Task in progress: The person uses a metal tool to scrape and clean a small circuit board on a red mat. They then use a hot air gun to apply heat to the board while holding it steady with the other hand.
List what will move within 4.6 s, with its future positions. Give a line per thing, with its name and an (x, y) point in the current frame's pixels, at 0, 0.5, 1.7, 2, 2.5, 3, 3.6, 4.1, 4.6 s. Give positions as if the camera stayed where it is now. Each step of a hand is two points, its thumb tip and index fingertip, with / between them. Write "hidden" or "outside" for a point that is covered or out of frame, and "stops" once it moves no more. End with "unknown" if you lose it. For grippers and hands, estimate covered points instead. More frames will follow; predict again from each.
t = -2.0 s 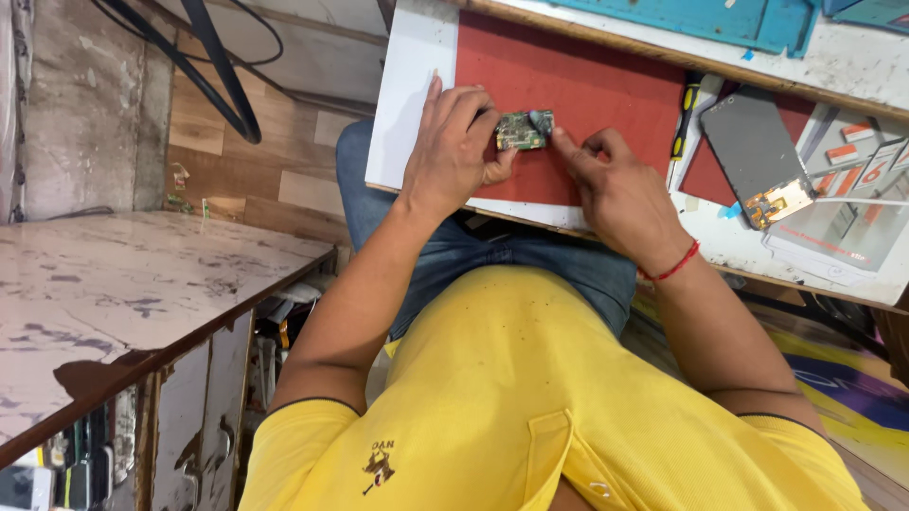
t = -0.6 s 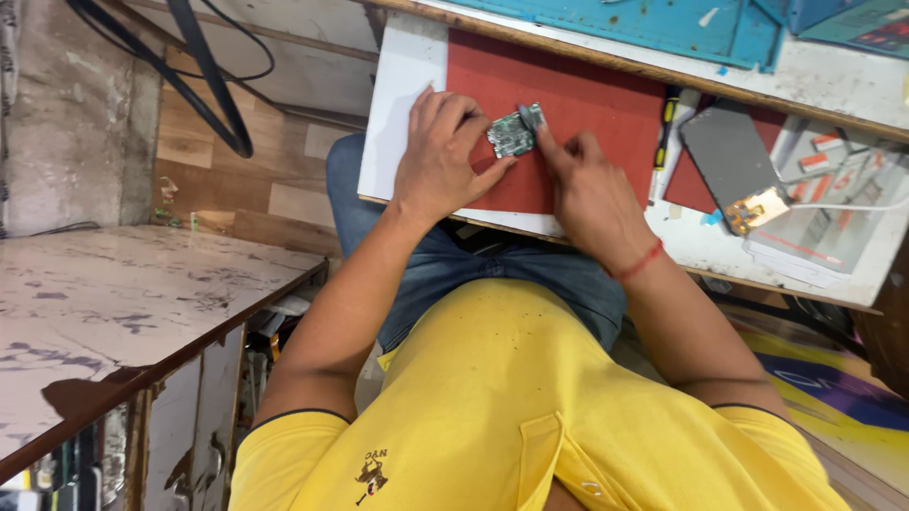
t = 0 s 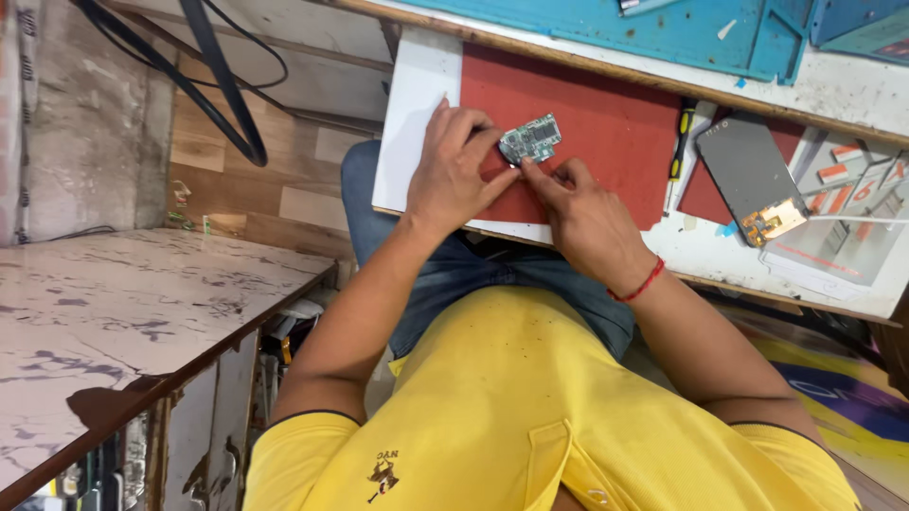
purple toothbrush: (521, 160) (522, 153) (534, 148) (521, 161) (519, 162) (520, 162) (540, 137) (539, 142) (530, 132)
left hand: (516, 167)/(499, 126) (516, 171)/(499, 130) (513, 178)/(497, 143) (516, 175)/(499, 141) (514, 175)/(499, 140) (517, 176)/(499, 130) (517, 173)/(501, 134) (516, 173)/(502, 130) (514, 175)/(519, 142)

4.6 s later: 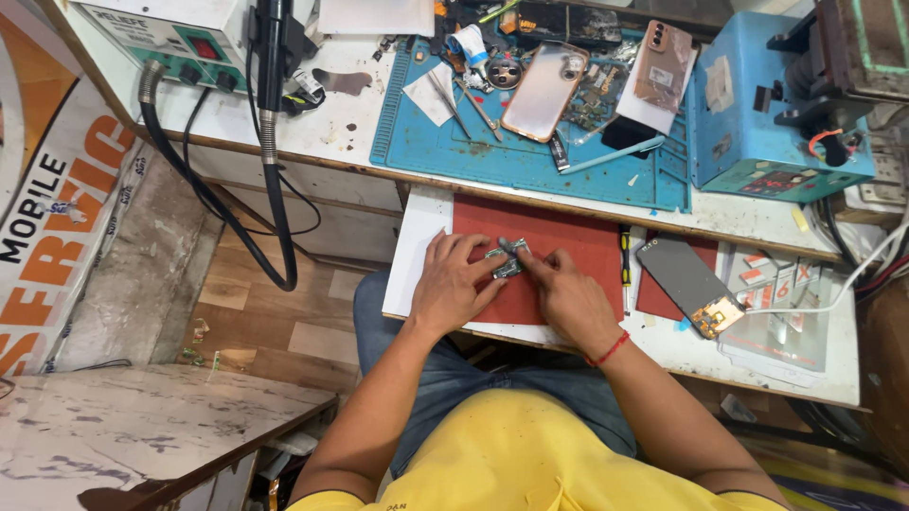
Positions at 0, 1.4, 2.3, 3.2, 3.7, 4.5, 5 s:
purple toothbrush: (513, 251) (522, 253) (511, 263) (523, 237) (523, 232) (514, 249) (514, 255)
left hand: (501, 284)/(504, 258) (504, 281)/(491, 248) (502, 277)/(487, 247) stops
right hand: (543, 293)/(519, 260) (548, 289)/(525, 258) (549, 288)/(520, 254) (541, 280)/(521, 250) stops

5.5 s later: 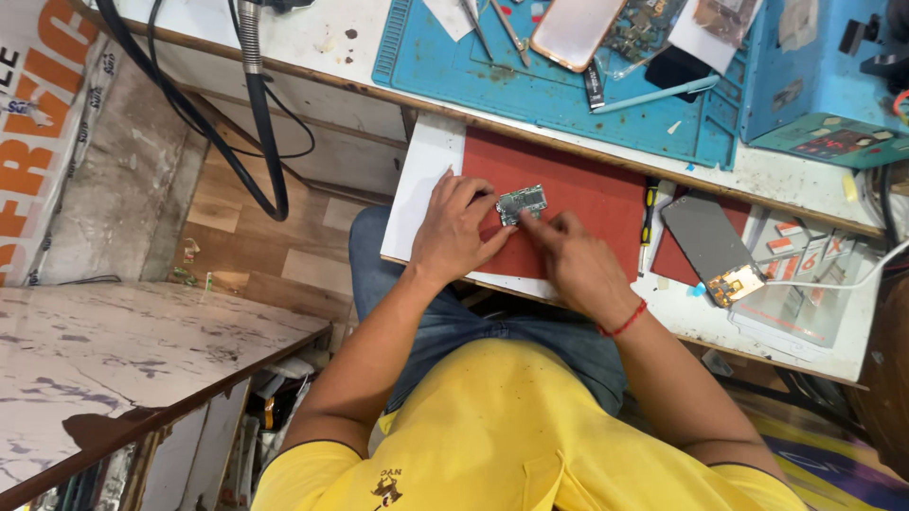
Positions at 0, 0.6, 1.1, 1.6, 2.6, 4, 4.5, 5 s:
purple toothbrush: (521, 214) (523, 226) (527, 203) (534, 184) (455, 240) (539, 226) (533, 178) (543, 173)
left hand: (508, 229)/(495, 194) (509, 232)/(492, 175) (507, 227)/(495, 193) (509, 227)/(495, 191) (491, 180)/(484, 174) (503, 196)/(494, 179) (512, 215)/(501, 180) (515, 217)/(498, 180)
right hand: (555, 240)/(529, 203) (547, 253)/(523, 215) (553, 238)/(527, 206) (559, 230)/(535, 198) (442, 284)/(455, 252) (541, 241)/(536, 217) (557, 223)/(535, 183) (564, 228)/(538, 190)

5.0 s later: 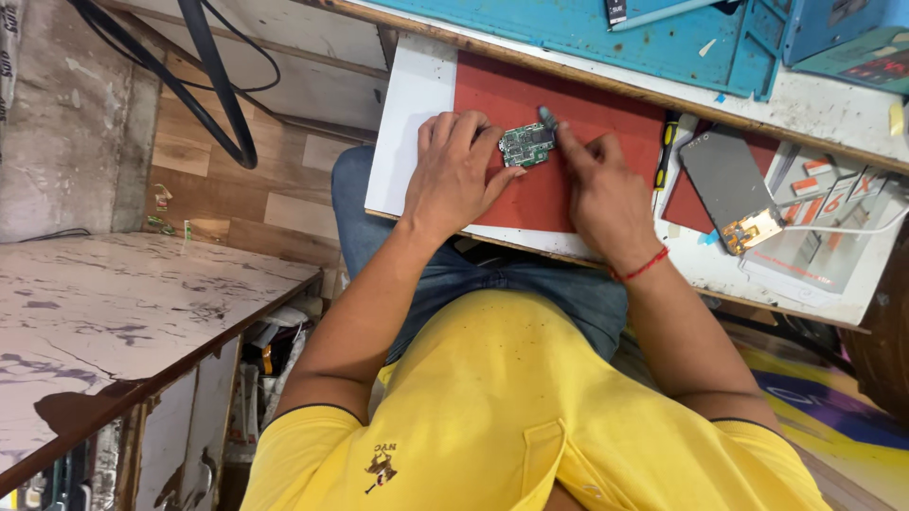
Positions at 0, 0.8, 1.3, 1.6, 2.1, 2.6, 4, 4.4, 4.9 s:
small green circuit board: (525, 145) (528, 171) stops
purple toothbrush: (554, 125) (522, 176) (523, 189) (541, 165) (550, 160) (549, 169) (524, 189) (554, 154) (555, 152)
left hand: (521, 178)/(503, 134) (514, 202)/(498, 161) (517, 205)/(502, 169) (517, 197)/(504, 162) (515, 201)/(500, 165) (517, 202)/(500, 168) (520, 204)/(505, 165) stops
right hand: (575, 189)/(548, 145) (557, 215)/(532, 171) (561, 219)/(531, 179) (572, 213)/(546, 167) (578, 209)/(558, 169) (574, 214)/(557, 171) (555, 221)/(530, 178) (586, 206)/(562, 162) (585, 203)/(563, 160)

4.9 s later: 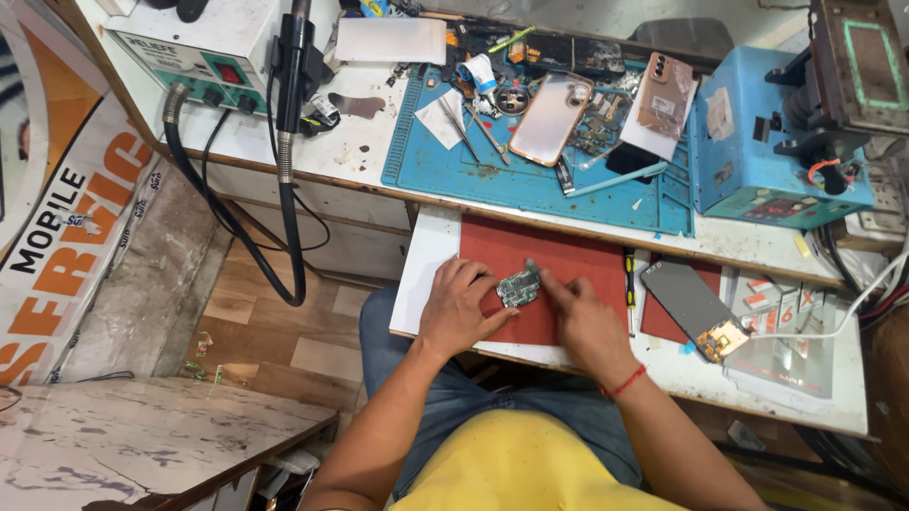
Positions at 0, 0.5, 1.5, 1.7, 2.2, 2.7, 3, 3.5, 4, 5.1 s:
purple toothbrush: (538, 271) (537, 271) (533, 272) (524, 277) (525, 279) (529, 283) (523, 276) (534, 270) (533, 264) (509, 288)
left hand: (515, 316)/(497, 285) (515, 316)/(497, 285) (513, 313)/(498, 284) (512, 314)/(497, 282) (512, 316)/(499, 265) (513, 318)/(497, 275) (512, 319)/(514, 266) (516, 306)/(505, 268) (511, 300)/(494, 272) (508, 305)/(495, 269)
right hand: (568, 311)/(546, 277) (563, 312)/(543, 278) (560, 313)/(541, 277) (551, 314)/(531, 283) (555, 318)/(534, 282) (562, 320)/(533, 286) (548, 311)/(527, 279) (560, 309)/(539, 270) (557, 298)/(537, 261) (547, 324)/(517, 285)

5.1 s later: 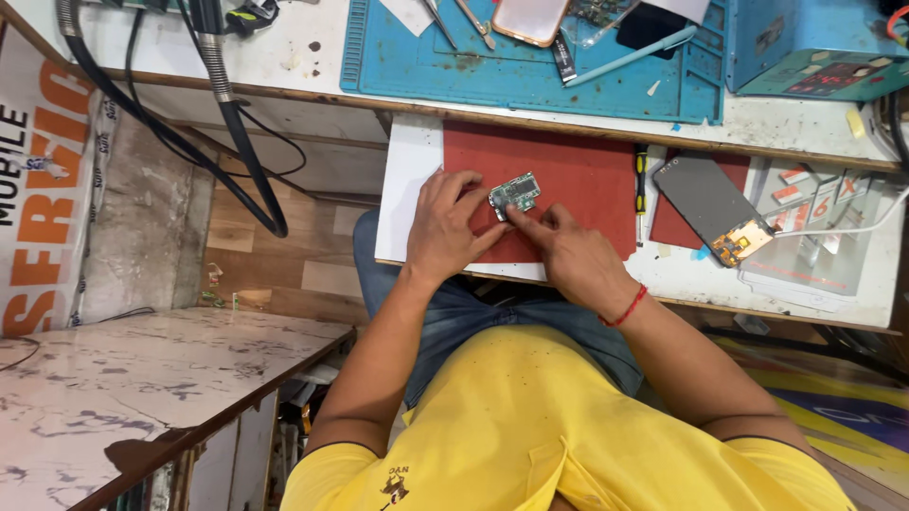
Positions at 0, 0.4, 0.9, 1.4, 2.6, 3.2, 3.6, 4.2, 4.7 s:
purple toothbrush: (506, 209) (530, 180) (525, 181) (527, 194) (513, 195) (519, 196) (521, 182) (509, 212) (570, 193)
left hand: (505, 228)/(487, 189) (505, 224)/(485, 186) (503, 225)/(484, 191) (502, 224)/(482, 192) (503, 219)/(482, 183) (505, 220)/(485, 187) (505, 226)/(482, 192) (503, 226)/(481, 187) (350, 97)/(280, 61)
right hand: (550, 244)/(514, 205) (558, 219)/(536, 184) (557, 225)/(535, 184) (557, 235)/(529, 195) (556, 235)/(523, 199) (560, 234)/(526, 201) (553, 223)/(527, 187) (544, 239)/(513, 209) (590, 214)/(588, 189)

